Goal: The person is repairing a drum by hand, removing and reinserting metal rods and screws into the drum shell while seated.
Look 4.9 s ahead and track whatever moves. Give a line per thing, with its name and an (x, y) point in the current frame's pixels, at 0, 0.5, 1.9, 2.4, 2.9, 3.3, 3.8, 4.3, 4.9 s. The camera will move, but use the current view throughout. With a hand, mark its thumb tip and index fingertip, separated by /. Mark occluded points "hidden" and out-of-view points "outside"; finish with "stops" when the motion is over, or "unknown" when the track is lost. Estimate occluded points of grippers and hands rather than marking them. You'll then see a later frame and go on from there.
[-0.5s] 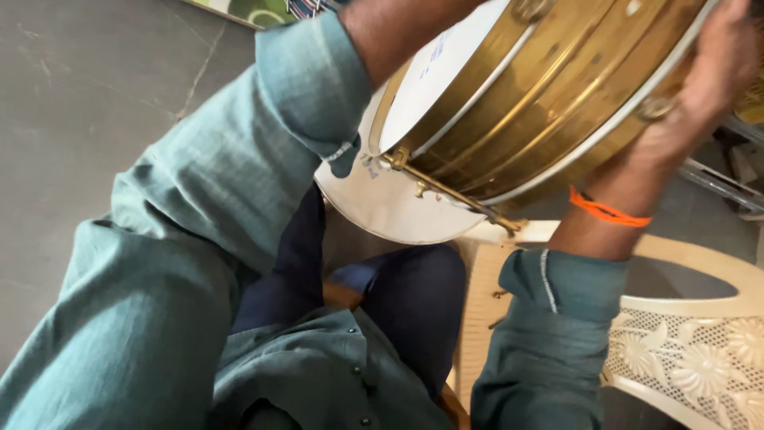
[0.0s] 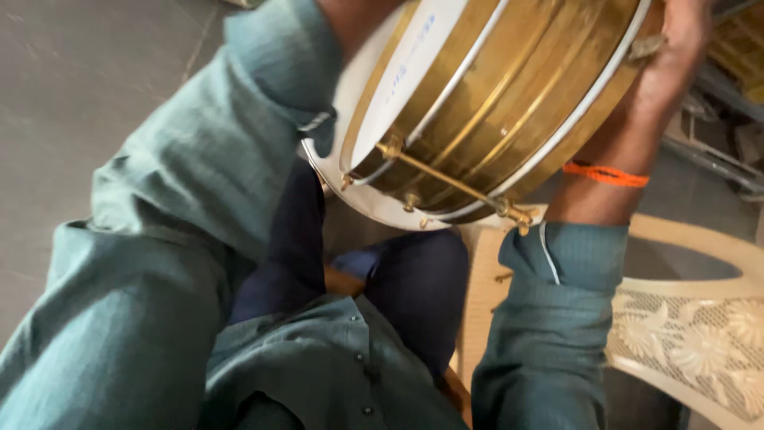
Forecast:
brass snare drum: (532, 82) (506, 107) (519, 87) (521, 74) (503, 69) (497, 100) (470, 133) (471, 144) (476, 147)
brass tension rod with end nut: (451, 180) (448, 183) (538, 92) hidden hidden hidden hidden hidden hidden

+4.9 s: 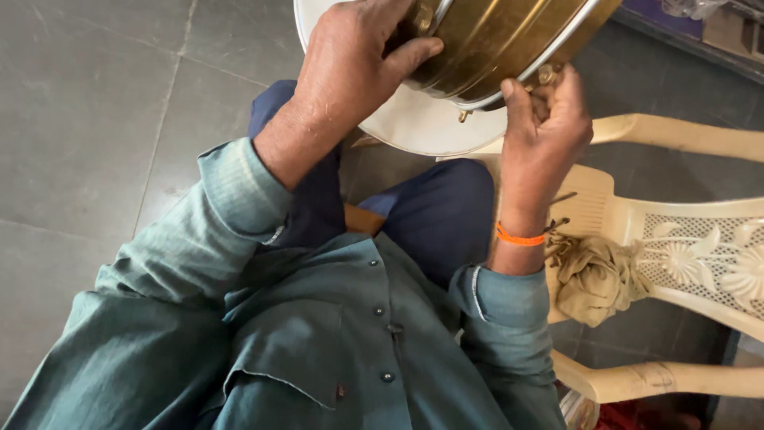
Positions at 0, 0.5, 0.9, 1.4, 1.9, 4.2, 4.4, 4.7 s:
brass snare drum: (501, 36) (492, 49) (501, 16) (500, 22) outside (503, 25) (492, 44) (496, 61)
left hand: (433, 48)/(414, 14) (418, 56)/(403, 27) (416, 67)/(385, 36) (402, 84)/(371, 67) (400, 86)/(370, 68) unknown
right hand: (509, 78)/(531, 69) (507, 89)/(529, 74) (487, 106)/(510, 117) (465, 105)/(484, 97) (473, 108)/(492, 86) outside outside (504, 87)/(538, 81)

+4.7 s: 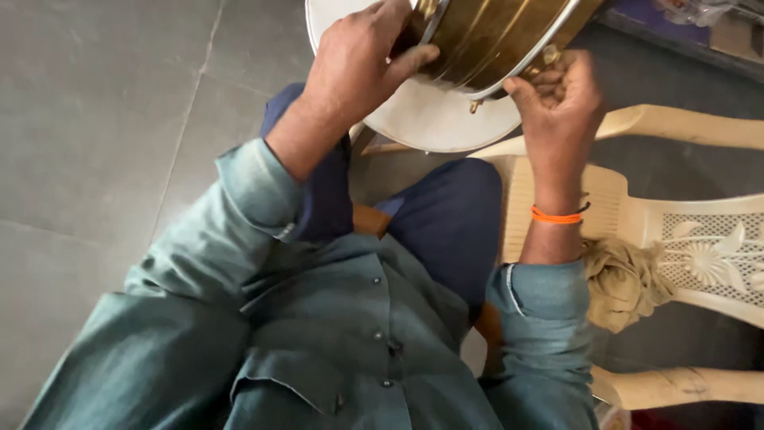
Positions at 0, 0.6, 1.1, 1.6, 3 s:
brass snare drum: (495, 33) (497, 21) (501, 16) (481, 43) (481, 43)
long thin metal rod: (567, 226) (567, 226) (567, 226) (567, 226) (526, 193)
left hand: (431, 55)/(399, 29) (432, 50)/(394, 41) (426, 50)/(384, 44) (362, 85)/(360, 90) (452, 180)/(466, 135)
right hand: (508, 76)/(541, 68) (497, 68)/(541, 79) (492, 69)/(531, 69) (605, 170)/(613, 162) (550, 207)/(547, 198)

